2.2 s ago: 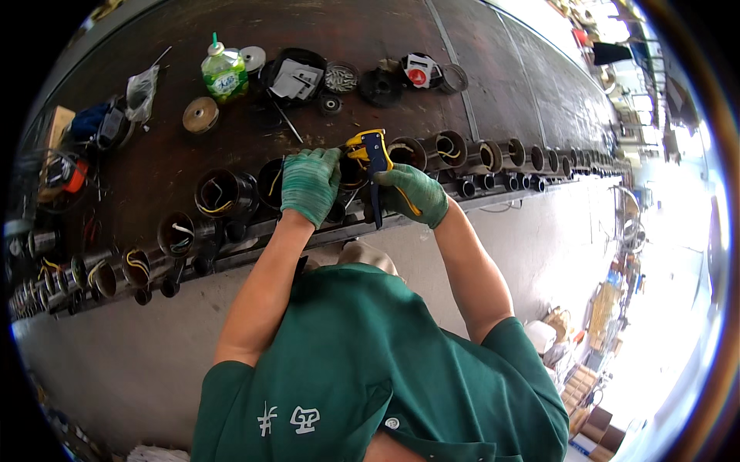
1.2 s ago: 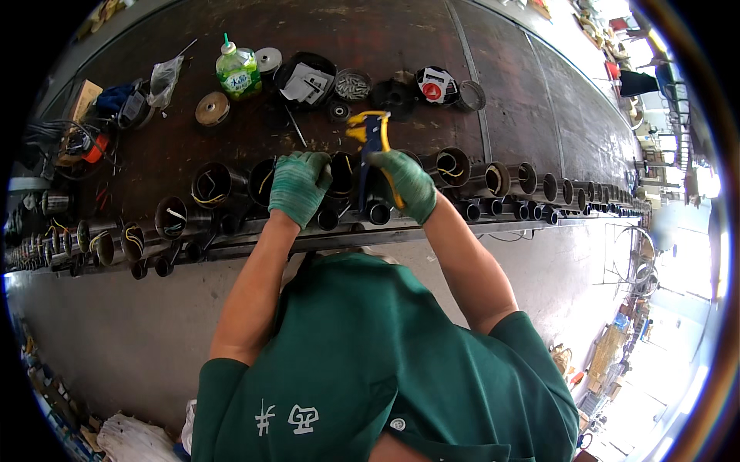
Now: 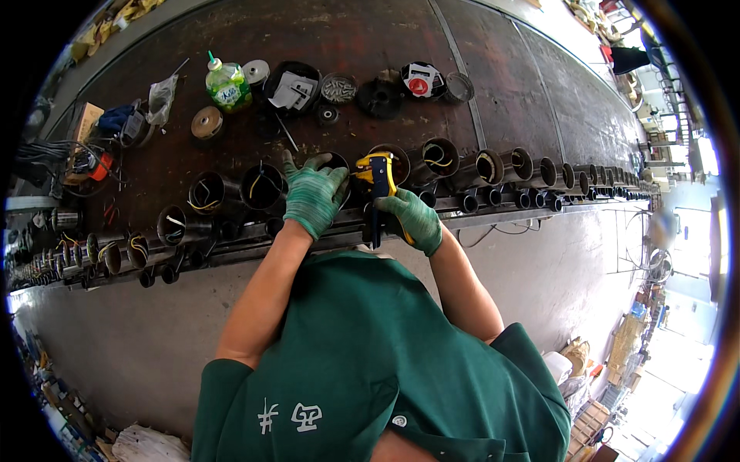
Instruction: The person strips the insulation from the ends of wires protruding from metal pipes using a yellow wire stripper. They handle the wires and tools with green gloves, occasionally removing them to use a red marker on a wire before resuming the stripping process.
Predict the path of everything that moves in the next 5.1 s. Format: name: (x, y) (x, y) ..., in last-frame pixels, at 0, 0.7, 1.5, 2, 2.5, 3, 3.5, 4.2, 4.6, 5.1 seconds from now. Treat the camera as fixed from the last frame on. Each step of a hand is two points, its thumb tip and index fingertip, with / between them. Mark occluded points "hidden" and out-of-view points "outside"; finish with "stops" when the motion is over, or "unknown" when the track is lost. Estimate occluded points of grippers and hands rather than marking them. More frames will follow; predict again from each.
yellow and blue wire stripper: (380, 180) (379, 180) (403, 195) (406, 198) (393, 193) (351, 159) (352, 151) (446, 154) (463, 186) (471, 182)
left hand: (343, 183)/(342, 173) (349, 186)/(346, 174) (308, 180)/(316, 166) (314, 184)/(316, 173) (317, 175)/(321, 162) (318, 164)/(319, 153) (318, 161)/(319, 152) (334, 164)/(327, 142) (374, 178)/(368, 173) (367, 169)/(366, 159)
right hand: (376, 198)/(370, 202) (380, 196)/(370, 209) (400, 208)/(384, 211) (402, 211)/(386, 213) (386, 209)/(374, 213) (351, 177)/(346, 182) (353, 166)/(351, 173) (441, 164)/(427, 163) (457, 196)/(441, 193) (465, 194)/(448, 190)

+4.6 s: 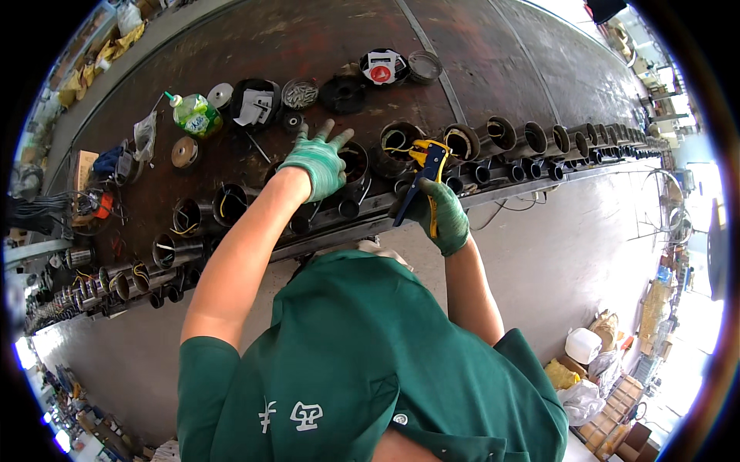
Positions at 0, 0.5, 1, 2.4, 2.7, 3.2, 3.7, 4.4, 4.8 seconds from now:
yellow and blue wire stripper: (431, 169) (440, 163) (390, 172) (374, 186) (374, 187) (375, 188) (376, 188) (352, 144) (363, 140)
yellow and white lead wires: (337, 153) (344, 146) (342, 161) (343, 174) stops
right hand: (425, 181)/(410, 180) (434, 177)/(417, 175) (389, 199)/(377, 194) (365, 201)/(359, 208) (364, 202)/(359, 210) (365, 202)/(359, 209) (369, 201)/(362, 211) (352, 172)/(360, 149) (349, 164)/(354, 153)

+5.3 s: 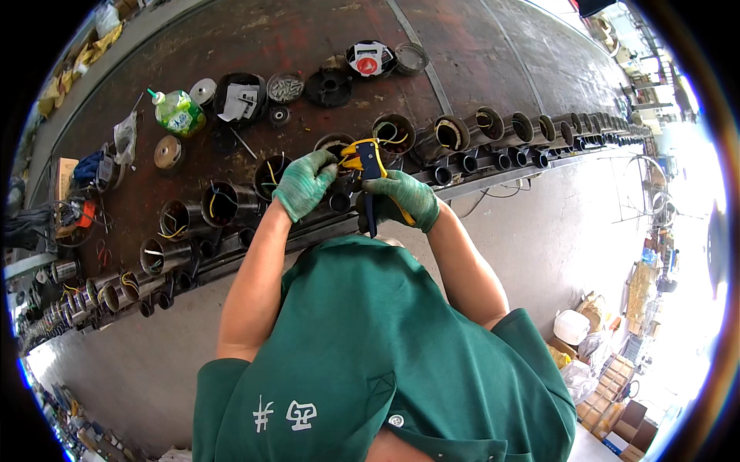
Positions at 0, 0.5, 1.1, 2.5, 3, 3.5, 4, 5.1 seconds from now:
yellow and blue wire stripper: (371, 166) (371, 169) (379, 157) (399, 160) (444, 178) (447, 157) (424, 139) (396, 117)
yellow and white lead wires: (338, 165) (339, 168) (345, 168) (350, 163) hidden hidden hidden (319, 162)
yellow and white lead wires: (392, 134) (392, 134) (392, 134) (392, 134) (392, 134) (401, 122) (387, 125) (378, 129)
left hand: (333, 166)/(334, 158) (335, 171)/(336, 160) (338, 170)/(338, 164) (344, 169)/(342, 161) (380, 139)/(387, 126) (384, 127)/(384, 123) (366, 132)/(364, 130) (367, 131)/(367, 124)
right hand: (367, 183)/(351, 182) (366, 183)/(359, 191) (371, 180)/(368, 181) (394, 174)/(381, 177) (432, 189)/(422, 189) (441, 171)/(431, 177) (424, 163)/(417, 167) (400, 128)/(396, 141)

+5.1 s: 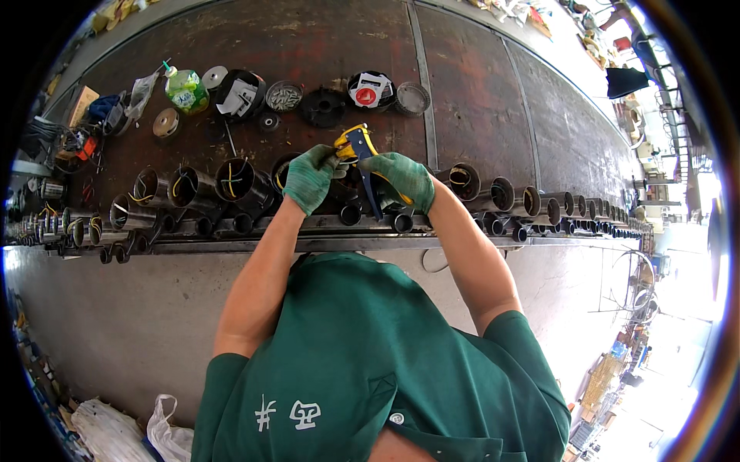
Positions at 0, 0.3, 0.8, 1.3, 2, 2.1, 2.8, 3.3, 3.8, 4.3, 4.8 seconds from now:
yellow and blue wire stripper: (363, 151) (364, 153) (383, 135) (356, 142) (357, 127) (377, 115) (378, 146) (377, 145) (401, 134) (416, 160) (410, 165)
yellow and white lead wires: (339, 158) (340, 158) (341, 156) (339, 152) (344, 152) (345, 152) (349, 141) (348, 143) (345, 142) (353, 147) (360, 153)
left hand: (337, 158)/(340, 152) (338, 158)/(340, 152) (333, 153)/(337, 152) (334, 155)/(337, 152) (345, 152)/(350, 146) (342, 148)/(347, 143) (348, 145)/(349, 144) (346, 147)/(348, 145) (348, 148)/(347, 143) (348, 163)/(357, 161) (359, 155)/(356, 149)
right hand: (361, 163)/(358, 175) (365, 163)/(357, 176) (371, 158)/(367, 152) (352, 166)/(350, 152) (355, 151)/(347, 134) (363, 135)/(360, 124) (378, 155)/(367, 153) (378, 151)/(368, 157) (398, 140)/(387, 133) (411, 168)/(397, 160) (399, 174)/(393, 160)

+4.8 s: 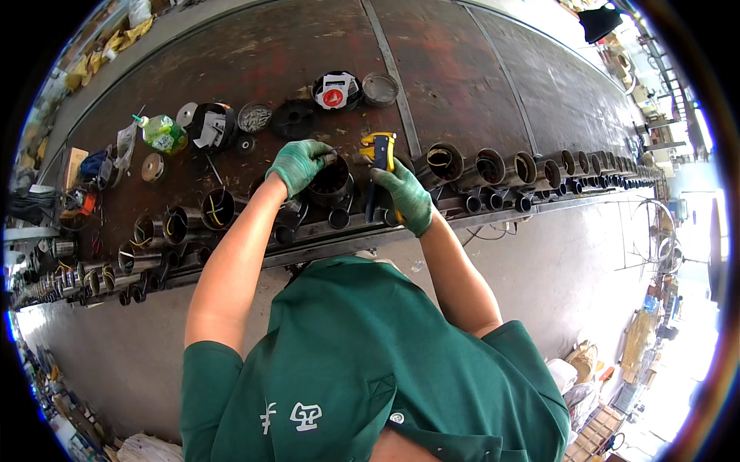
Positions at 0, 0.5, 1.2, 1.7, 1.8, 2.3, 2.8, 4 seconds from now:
yellow and blue wire stripper: (382, 158) (340, 126) (352, 148) (354, 139) (352, 138) (431, 147) (447, 188) (416, 156)
yellow and white lead wires: (334, 156) (331, 149) (326, 140) (325, 143) (323, 141) hidden hidden (323, 169)
yellow and white lead wires: hidden hidden hidden hidden hidden (387, 171) (384, 178) (383, 149)
left hand: (333, 158)/(331, 152) (330, 161)/(332, 152) (323, 147)/(325, 142) (322, 149)/(323, 143) (322, 149)/(324, 143) (335, 155)/(334, 137) (364, 185)/(367, 177) (384, 152)/(384, 147)
right hand: (371, 170)/(365, 156) (338, 154)/(337, 122) (350, 160)/(341, 150) (351, 151)/(343, 146) (351, 144)/(344, 138) (429, 154)/(420, 141) (444, 198)/(435, 184) (420, 172)/(407, 153)

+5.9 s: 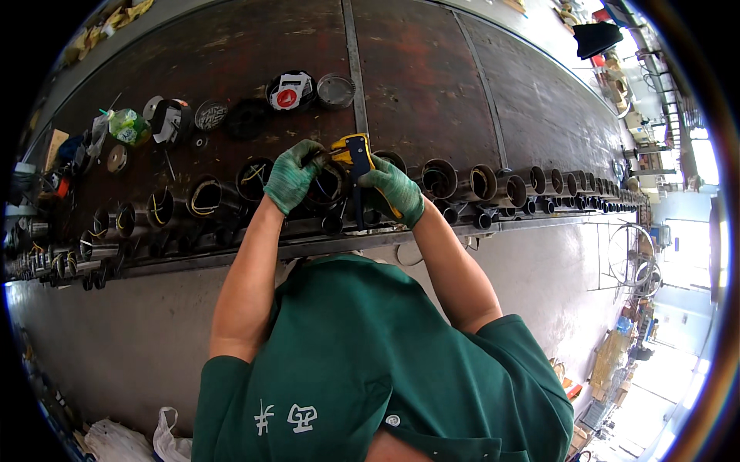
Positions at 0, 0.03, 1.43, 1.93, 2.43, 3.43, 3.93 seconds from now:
yellow and blue wire stripper: (360, 161) (360, 161) (343, 171) (365, 144) (365, 163) (403, 157) (442, 190)
left hand: (326, 159)/(325, 155) (325, 159)/(325, 154) (312, 150)/(313, 148) (323, 161)/(328, 152) (325, 164)/(327, 154) (325, 163)/(325, 154) (371, 173)/(372, 164)
right hand: (361, 181)/(346, 163) (361, 181)/(346, 162) (337, 190)/(333, 189) (355, 155)/(348, 152) (365, 165)/(350, 171) (411, 155)/(389, 160) (448, 195)/(426, 191)

